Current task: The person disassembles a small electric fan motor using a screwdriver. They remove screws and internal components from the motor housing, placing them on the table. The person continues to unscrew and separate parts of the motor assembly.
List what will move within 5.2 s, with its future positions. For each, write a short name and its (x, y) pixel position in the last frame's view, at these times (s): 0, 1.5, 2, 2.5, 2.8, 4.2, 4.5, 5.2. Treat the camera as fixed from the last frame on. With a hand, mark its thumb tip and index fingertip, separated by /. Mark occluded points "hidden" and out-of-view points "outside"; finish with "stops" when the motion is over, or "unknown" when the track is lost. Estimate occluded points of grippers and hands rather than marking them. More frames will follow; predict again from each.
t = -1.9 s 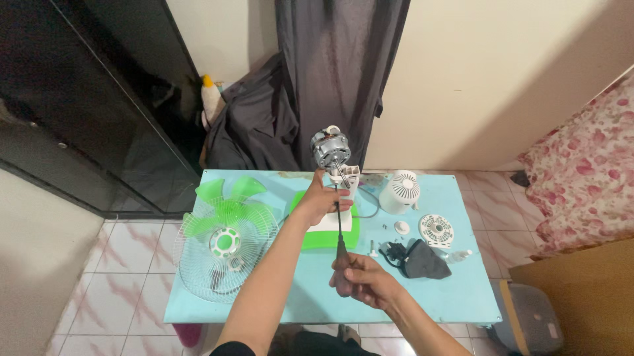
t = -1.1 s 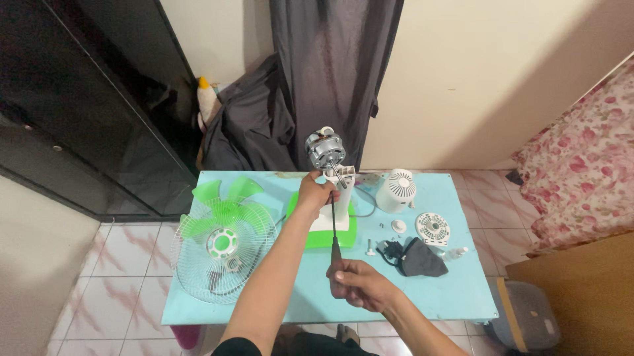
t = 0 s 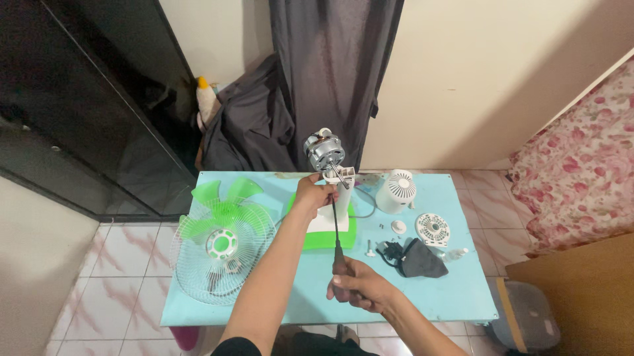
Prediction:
long screwdriver with dark handle: (338, 246) (339, 246) (338, 247) (341, 248) (342, 250) (347, 270) (340, 268) (340, 268)
small metal screw: hidden hidden hidden hidden hidden (330, 245) (367, 247) hidden
left hand: (334, 187)/(333, 179) (333, 187)/(331, 181) (334, 186)/(332, 182) (332, 186)/(331, 183) (330, 187)/(331, 184) (336, 246)/(337, 244) (366, 247)/(364, 240) (382, 242)/(383, 236)
right hand: (335, 277)/(337, 275) (337, 276)/(338, 276) (337, 274)/(340, 272) (340, 276)/(336, 273) (341, 284)/(340, 279) (355, 270)/(356, 257) (370, 253)/(370, 247) (407, 246)/(408, 244)

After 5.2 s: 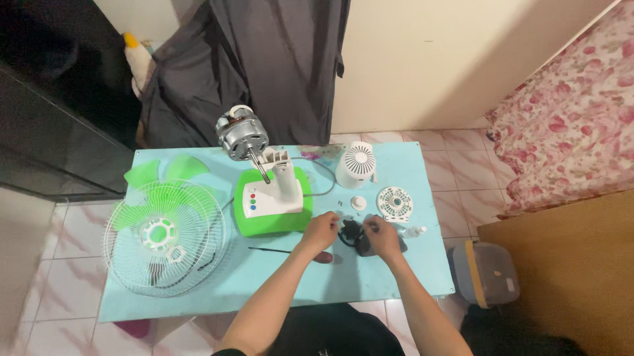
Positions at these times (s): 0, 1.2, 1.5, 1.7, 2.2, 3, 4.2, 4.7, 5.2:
silver fan motor: (242, 134) (242, 134) (242, 134) (242, 134) (242, 134) (242, 134) (240, 131) (240, 128) (258, 140)
left hand: (336, 223)/(338, 216) (348, 261)/(348, 245) (345, 241)/(344, 228) (339, 233)/(344, 224) (342, 218)/(345, 215) (333, 218)/(329, 216) (255, 167)/(229, 141) (255, 179)/(219, 132) (218, 141)/(233, 129)
right hand: (365, 225)/(366, 222) (362, 247)/(364, 246) (355, 233)/(355, 230) (349, 233)/(351, 230) (350, 222)/(348, 220) (356, 227)/(356, 224) (290, 177)/(291, 161) (256, 199)/(232, 177) (268, 160)/(283, 103)

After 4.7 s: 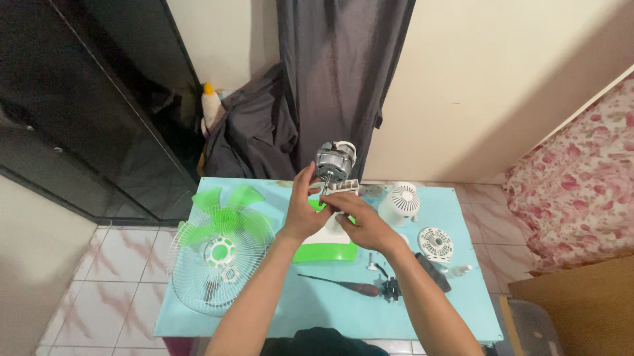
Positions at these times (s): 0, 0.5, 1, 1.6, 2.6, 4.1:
silver fan motor: (335, 161) (342, 172) (345, 172) (355, 156) (313, 203) (330, 233)
left hand: (333, 205)/(311, 164) (306, 172)/(311, 165) (304, 169)/(312, 172) (311, 152)/(323, 156) (273, 201)/(282, 206) (295, 241)/(304, 241)
right hand: (339, 220)/(323, 200) (348, 189)/(366, 145) (342, 194)/(349, 150) (356, 181)/(363, 136) (353, 216)/(369, 191) (351, 226)/(362, 206)

